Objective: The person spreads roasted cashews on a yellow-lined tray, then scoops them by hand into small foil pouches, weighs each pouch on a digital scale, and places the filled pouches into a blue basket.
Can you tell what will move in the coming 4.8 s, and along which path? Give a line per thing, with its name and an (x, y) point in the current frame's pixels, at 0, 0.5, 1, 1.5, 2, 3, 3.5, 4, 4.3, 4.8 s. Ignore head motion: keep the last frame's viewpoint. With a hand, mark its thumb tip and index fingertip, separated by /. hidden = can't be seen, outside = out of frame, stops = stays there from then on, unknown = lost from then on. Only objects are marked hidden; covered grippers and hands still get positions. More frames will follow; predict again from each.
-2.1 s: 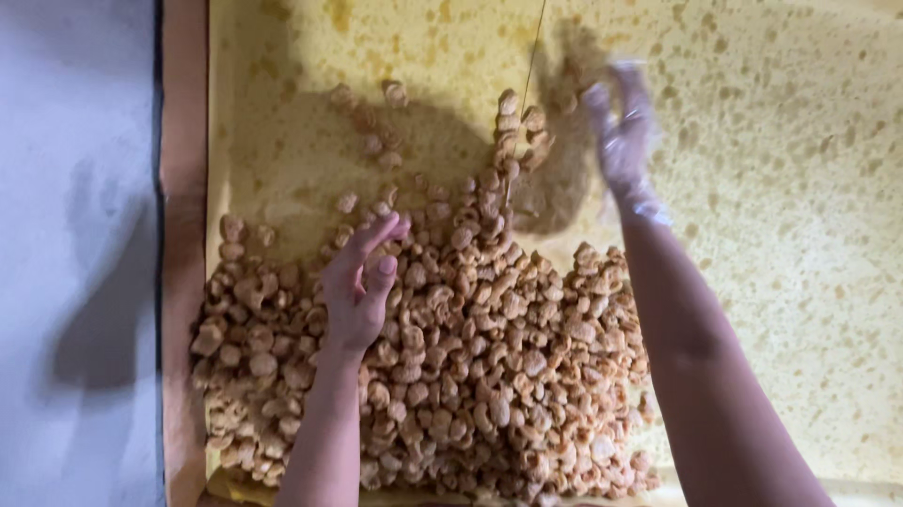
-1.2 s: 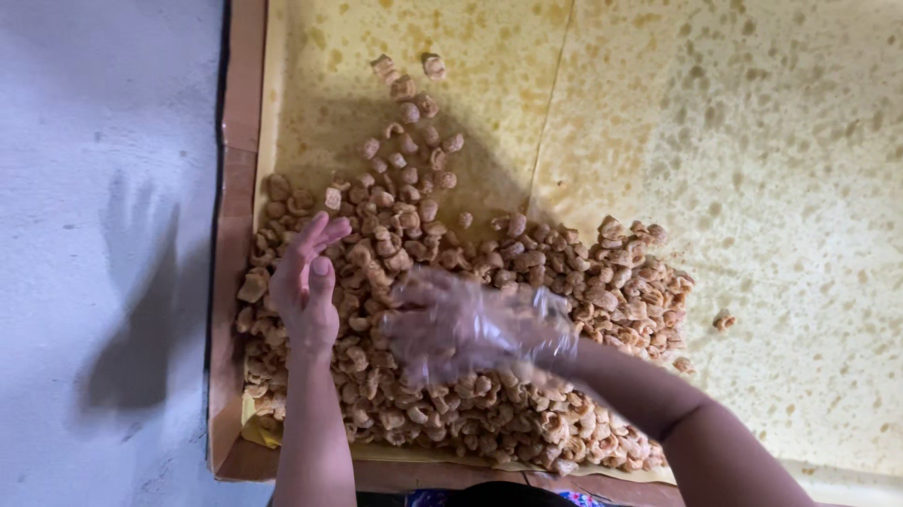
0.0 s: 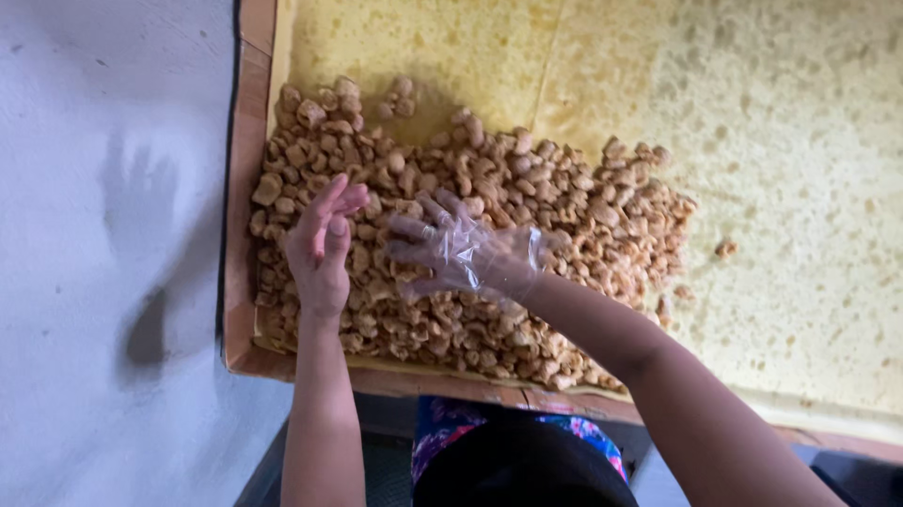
pile of roasted cashews: (459, 246) (479, 257) (524, 281) (524, 281) (524, 281) hidden hidden hidden hidden hidden
left hand: (337, 218)/(341, 177) (446, 268)/(455, 221) (516, 300)/(542, 263) (723, 404)/(715, 364) outside outside outside outside outside outside
right hand: (410, 298)/(391, 254) (481, 346)/(481, 313) (492, 326)/(521, 301) outside outside outside outside outside outside outside

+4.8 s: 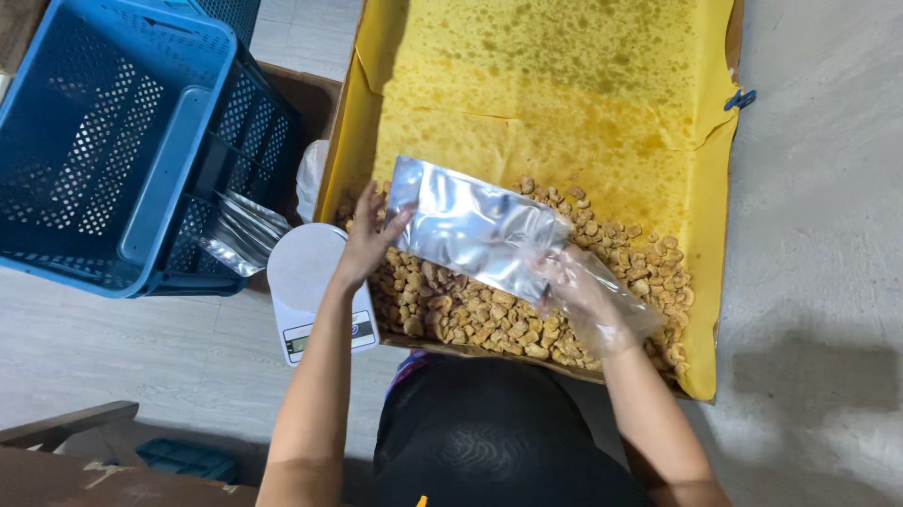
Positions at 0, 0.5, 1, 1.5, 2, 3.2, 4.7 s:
clear-fronted silver foil pouch: (476, 228) (496, 230) (501, 228) (515, 234) (534, 215) (413, 213) (556, 240)
left hand: (411, 212)/(382, 180) (433, 210)/(426, 190) (447, 209)/(439, 209) (427, 203)/(438, 216) (499, 247)/(505, 242) (376, 236)/(394, 187) (547, 255)/(546, 225)
right hand: (544, 265)/(533, 260) (537, 258)/(521, 248) (541, 263)/(528, 252) (594, 252)/(574, 244) (515, 234)/(530, 207) (497, 296)/(500, 258) (620, 218)/(613, 194)

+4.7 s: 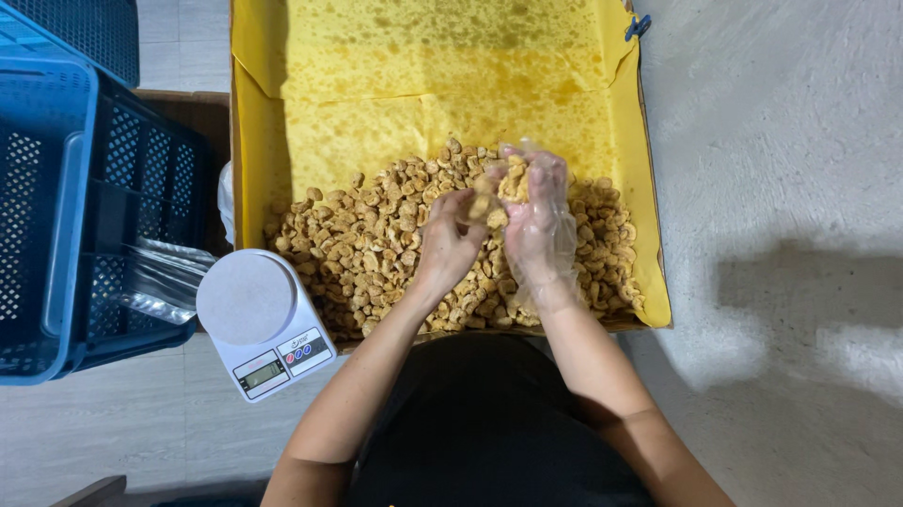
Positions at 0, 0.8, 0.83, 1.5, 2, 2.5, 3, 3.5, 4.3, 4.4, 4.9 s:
clear-fronted silver foil pouch: (480, 214) (469, 219) (468, 220) (461, 219) (495, 235) (494, 229) (491, 229) (458, 242) (465, 224) (473, 226) (490, 223)
left hand: (477, 230)/(471, 200) (446, 230)/(455, 191) (444, 229)/(453, 192) (433, 237)/(457, 193) (492, 259)/(494, 210) (498, 258)/(488, 204) (473, 245)/(487, 208) (443, 268)/(454, 223) (457, 245)/(462, 209) (464, 251)/(469, 212) (496, 246)/(481, 193)
right hand: (529, 179)/(520, 156) (565, 181)/(577, 161) (553, 195)/(575, 171) (507, 276)/(508, 241) (580, 211)/(578, 177) (534, 201)/(545, 164) (519, 239)/(499, 229) (519, 199)/(529, 166) (511, 236)/(503, 217) (524, 205)/(513, 195) (500, 184)/(502, 164)

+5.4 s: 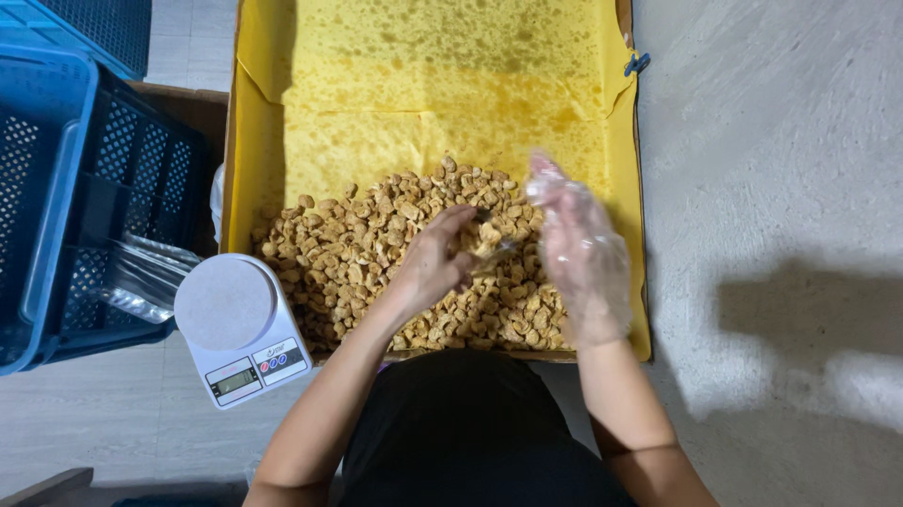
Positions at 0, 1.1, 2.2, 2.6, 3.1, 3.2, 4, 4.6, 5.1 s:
clear-fronted silver foil pouch: (484, 241) (410, 229) (444, 247) (335, 253) (150, 316) (146, 315) (122, 343) (154, 267) (304, 173)
left hand: (463, 256)/(476, 208) (391, 251)/(404, 200) (415, 269)/(437, 216) (305, 282)/(315, 226) (109, 342)/(93, 295) (106, 341)/(87, 295) (58, 306)/(44, 240) (125, 258)/(128, 251) (257, 104)/(248, 122)
right hand: (551, 208)/(540, 191) (456, 258)/(435, 222) (612, 238)/(546, 178) (481, 256)/(471, 230) (431, 275)/(423, 252) (437, 277)/(432, 255) (446, 269)/(446, 249) (390, 293)/(383, 278) (368, 227)/(332, 237)

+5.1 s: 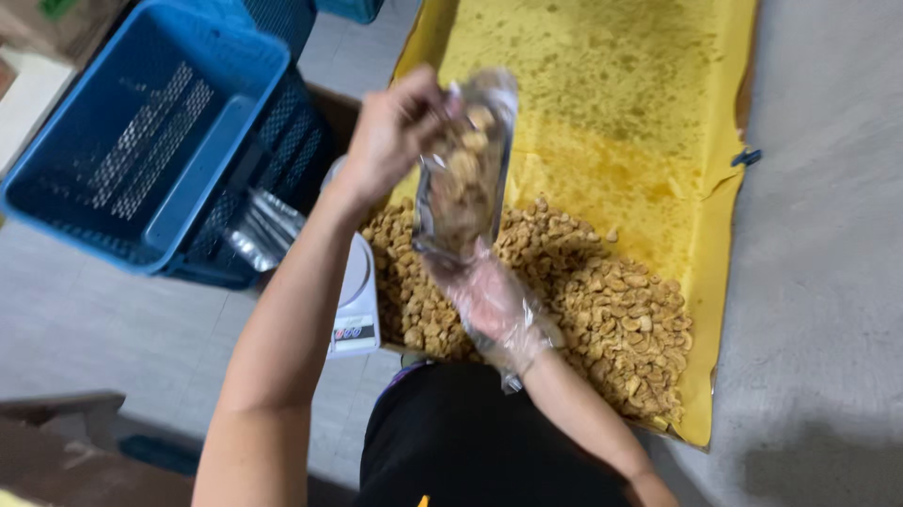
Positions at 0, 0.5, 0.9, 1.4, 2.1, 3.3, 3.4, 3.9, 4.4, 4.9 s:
clear-fronted silver foil pouch: (464, 169) (489, 159) (477, 183) (477, 200) (443, 234) (452, 239) (454, 237) (483, 299) (482, 305) (487, 307)
left hand: (456, 106)/(440, 118) (480, 130)/(461, 114) (469, 180)/(477, 143) (461, 190)/(450, 173) (426, 241)/(417, 238) (440, 250)/(439, 231) (441, 241)/(445, 229) (475, 257)/(479, 251) (475, 260)/(486, 247) (486, 237)/(494, 229)
right hand: (489, 231)/(450, 233) (508, 237)/(494, 220) (508, 249)/(493, 233) (501, 261)/(484, 245) (513, 264)/(501, 263) (480, 226)/(467, 214) (479, 220)/(467, 218) (515, 243)/(489, 222) (501, 260)/(490, 231) (512, 248)/(505, 235)

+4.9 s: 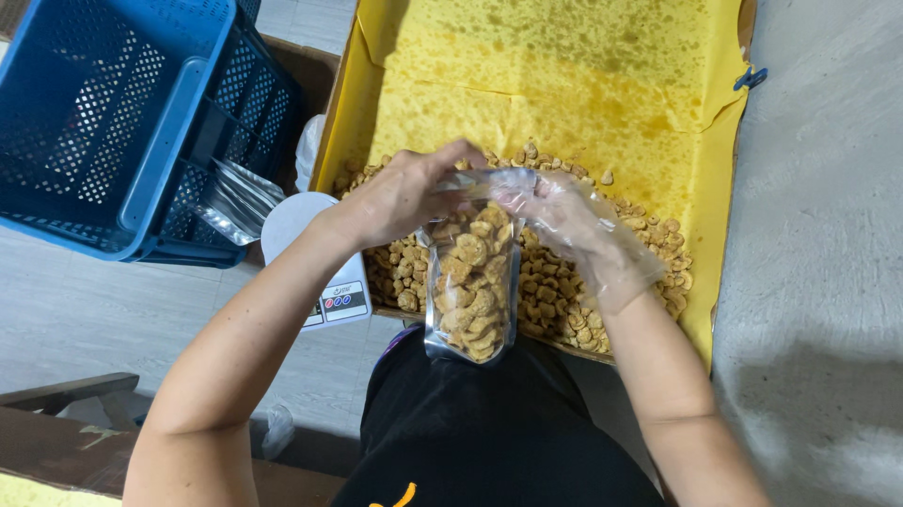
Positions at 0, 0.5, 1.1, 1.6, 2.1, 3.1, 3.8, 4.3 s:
clear-fronted silver foil pouch: (473, 268) (461, 279) (458, 286) (455, 276) (282, 240) (233, 135) (211, 128) (211, 128)
left hand: (465, 193)/(473, 183) (490, 204)/(474, 199) (452, 227)/(448, 227) (396, 224)/(364, 221) (282, 231)/(306, 188) (259, 128)/(253, 108) (212, 163)/(248, 185) (203, 198)/(218, 225)
right hand: (495, 202)/(487, 189) (493, 203)/(493, 209) (481, 211)/(476, 216) (472, 207)/(471, 211) (413, 168)/(404, 170) (219, 100)/(227, 95) (280, 114)/(287, 113) (287, 123)/(296, 125)

